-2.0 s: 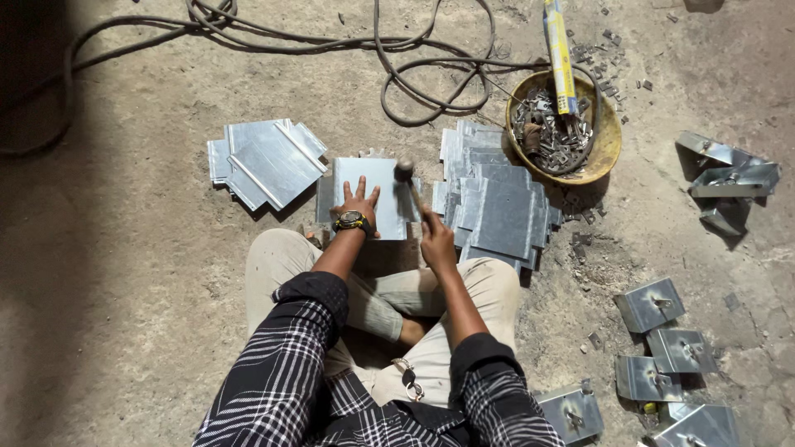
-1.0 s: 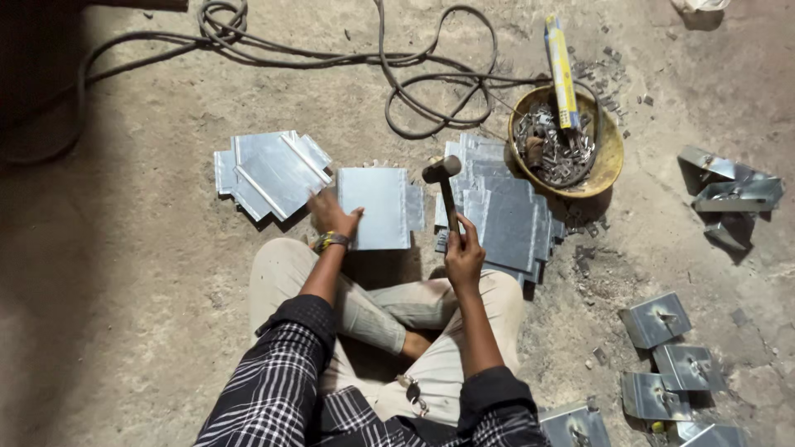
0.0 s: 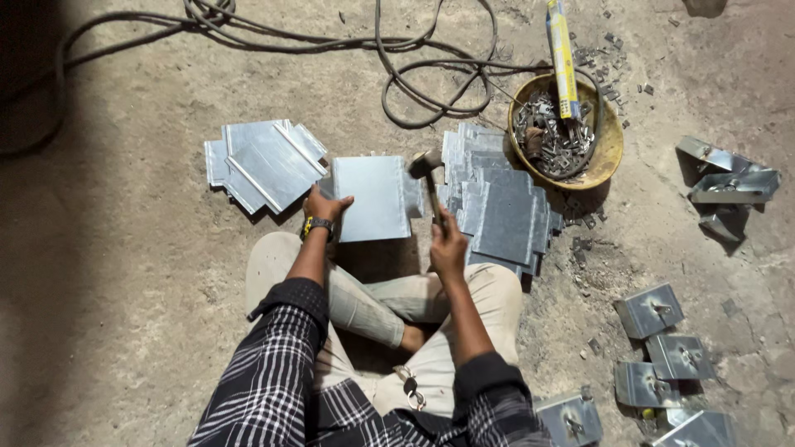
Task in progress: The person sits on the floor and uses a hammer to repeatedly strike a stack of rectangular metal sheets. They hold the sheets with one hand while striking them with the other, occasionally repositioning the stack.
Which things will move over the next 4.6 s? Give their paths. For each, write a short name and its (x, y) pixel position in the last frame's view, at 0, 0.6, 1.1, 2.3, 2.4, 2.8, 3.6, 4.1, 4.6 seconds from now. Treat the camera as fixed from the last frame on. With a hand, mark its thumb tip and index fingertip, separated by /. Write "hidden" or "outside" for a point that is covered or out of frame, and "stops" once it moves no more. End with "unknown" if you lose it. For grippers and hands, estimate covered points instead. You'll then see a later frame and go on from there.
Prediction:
hammer with wooden handle: (432, 191) (434, 193) (437, 198) (442, 185) (450, 177) (424, 179) (418, 196) (423, 197) (409, 202)
notched rectangular metal sheet: (371, 199) (374, 198) (369, 193) (370, 208) stops
left hand: (354, 199)/(315, 186) (354, 198)/(302, 185) (351, 192)/(295, 181) (353, 211)/(308, 186) stops
right hand: (437, 229)/(442, 208) (441, 234)/(446, 219) (446, 237)/(445, 219) (451, 230)/(450, 211) (456, 222)/(459, 205) (435, 222)/(434, 202) (430, 229)/(429, 217) (434, 230)/(435, 218) (422, 234)/(423, 221)

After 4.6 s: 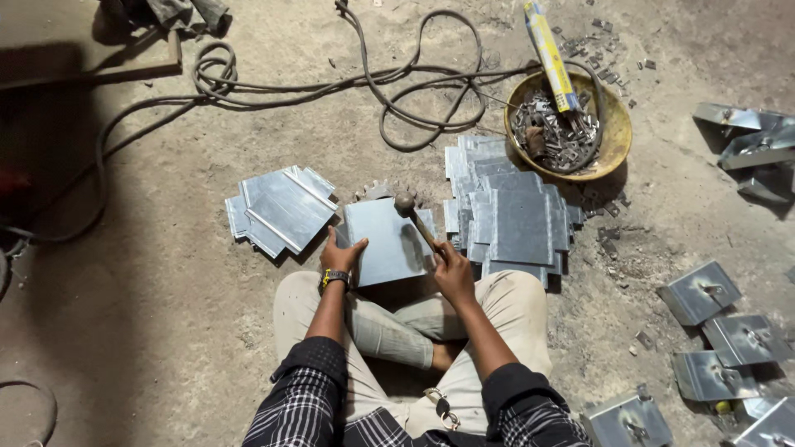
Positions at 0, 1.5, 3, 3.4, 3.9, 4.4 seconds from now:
hammer with wooden handle: (419, 226) (424, 208) (438, 227) (460, 217) (465, 218) (444, 228)
notched rectangular metal sheet: (384, 241) (371, 231) (366, 226) (389, 227) (391, 225) (380, 230)
left hand: (367, 244)/(326, 228) (351, 235)/(327, 241) (349, 238)/(338, 262) (426, 275)/(423, 269) (407, 236)/(379, 193) (390, 234)/(341, 223)
right hand: (437, 255)/(435, 243) (436, 233)/(435, 223) (453, 249)/(451, 242) (473, 244)/(471, 235) (475, 243)/(473, 236) (455, 251)/(454, 244)

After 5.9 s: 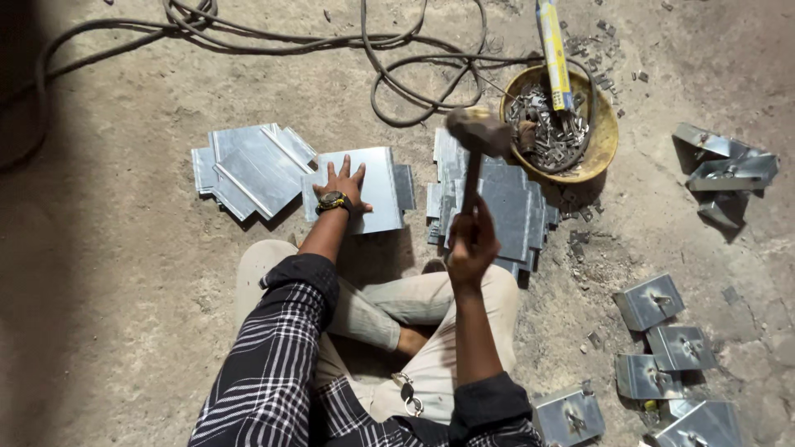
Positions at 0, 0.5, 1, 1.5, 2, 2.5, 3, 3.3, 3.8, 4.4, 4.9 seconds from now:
hammer with wooden handle: (473, 171) (432, 170) (422, 189) (412, 206) (420, 207) (443, 199) (441, 195) (429, 193) (436, 209) (414, 223) (438, 211)
notched rectangular metal sheet: (359, 190) (360, 188) (359, 186) (358, 184) (358, 180) (356, 174) (358, 171) (357, 169) (356, 168) (356, 169) (364, 191)
left hand: (373, 214)/(365, 164) (371, 213)/(367, 161) (371, 208)/(366, 157) (367, 209)/(366, 158) (366, 205)/(366, 153) (365, 195)/(360, 150) (364, 194)/(361, 150) (364, 192)/(361, 149) (364, 190)/(361, 148) (366, 189)/(361, 148) (343, 214)/(315, 177)
right hand: (467, 221)/(475, 194) (440, 212)/(440, 194) (430, 225)/(432, 207) (431, 232)/(430, 207) (434, 242)/(433, 211) (436, 229)/(447, 206) (436, 228)/(444, 205) (440, 241)/(441, 217) (438, 247)/(443, 223) (429, 251)/(431, 230) (449, 247)/(448, 231)

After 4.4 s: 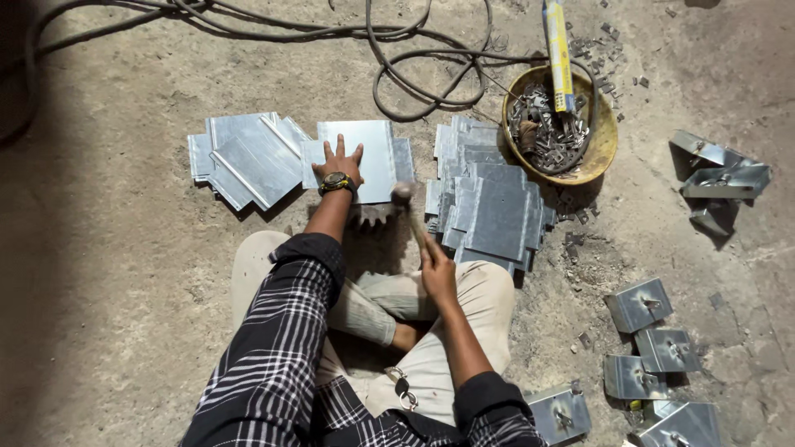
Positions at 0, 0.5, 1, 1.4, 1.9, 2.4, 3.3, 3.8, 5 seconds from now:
hammer with wooden handle: (414, 220) (438, 208) (479, 178) (440, 176) (439, 175) (447, 179) (429, 188) (422, 188) (463, 182)
notched rectangular metal sheet: (356, 163) (364, 184) (365, 214) (366, 216) (366, 212) (367, 211) (366, 205) (363, 199) (365, 192)
left hand: (365, 183)/(362, 141) (341, 207)/(314, 168) (347, 219)/(321, 185) (349, 217)/(322, 186) (347, 214)/(323, 182) (345, 212)/(322, 184) (344, 204)/(317, 180) (343, 200)/(316, 177) (339, 193)/(314, 173)
right hand: (427, 248)/(430, 227) (448, 244)/(447, 229) (459, 215)/(479, 194) (446, 222)/(449, 197) (446, 221)/(449, 197) (450, 220)/(457, 200) (441, 218)/(443, 204) (437, 218)/(435, 208) (456, 216)/(456, 207)

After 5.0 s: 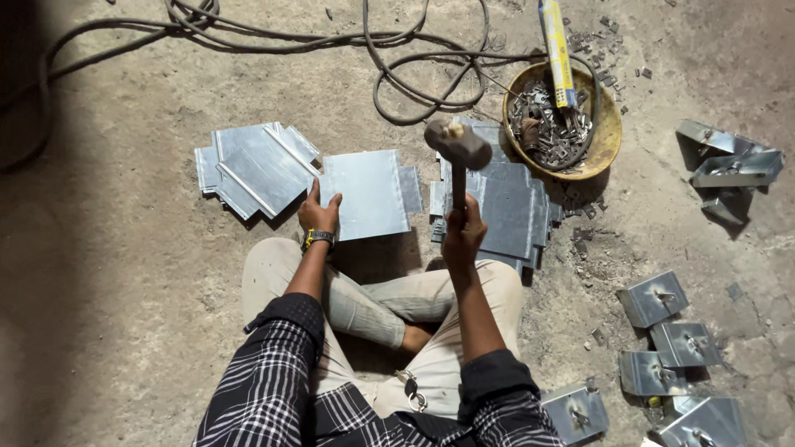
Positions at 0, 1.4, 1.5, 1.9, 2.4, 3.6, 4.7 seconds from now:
hammer with wooden handle: (458, 178) (435, 193) (427, 195) (428, 196) (427, 201) (429, 207) (412, 205)
notched rectangular metal sheet: (365, 195) (363, 190) (362, 189) (364, 188) (363, 184) (359, 174) (364, 204)
left hand: (340, 197)/(314, 179) (338, 189)/(313, 170) (337, 189)/(312, 170) (337, 187)/(313, 169) (335, 183)/(310, 166) (330, 175)/(309, 161) (333, 204)/(320, 185)
right hand: (453, 211)/(453, 203) (448, 225)/(444, 216) (438, 221)/(435, 212) (440, 230)/(436, 218) (433, 227)/(432, 217) (445, 240)/(442, 231) (432, 224)/(430, 216)

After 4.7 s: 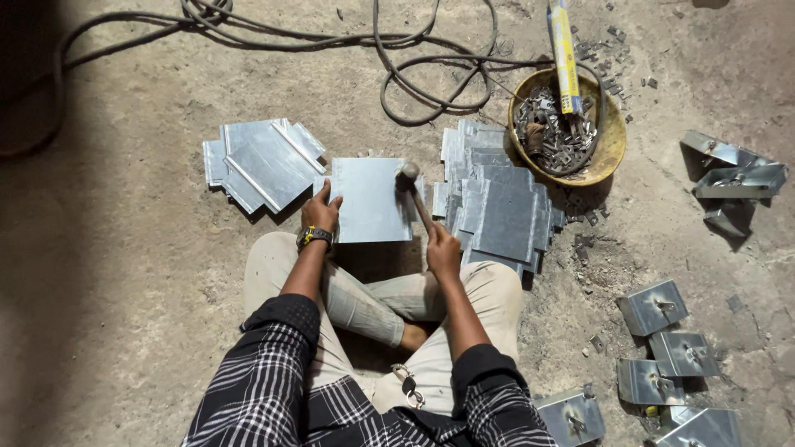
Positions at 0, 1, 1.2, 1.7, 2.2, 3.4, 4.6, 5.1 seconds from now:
hammer with wooden handle: (419, 201) (431, 193) (436, 208) (426, 189) (423, 192) (433, 173) (431, 165) (429, 165)
notched rectangular metal sheet: (371, 200) (371, 198) (370, 198) (371, 204) (369, 204) (350, 190) stops
left hand: (341, 199)/(328, 180) (339, 196)/(325, 177) (340, 196)/(326, 178) (340, 204)/(328, 183) (339, 204)/(327, 184) (316, 197)/(301, 180) stops
right hand: (437, 220)/(435, 213) (444, 226)/(441, 218) (443, 233)/(438, 226) (440, 219)/(437, 209) (440, 223)/(438, 215) (442, 214)/(438, 191) (436, 208)/(440, 185) (436, 212)/(438, 180)

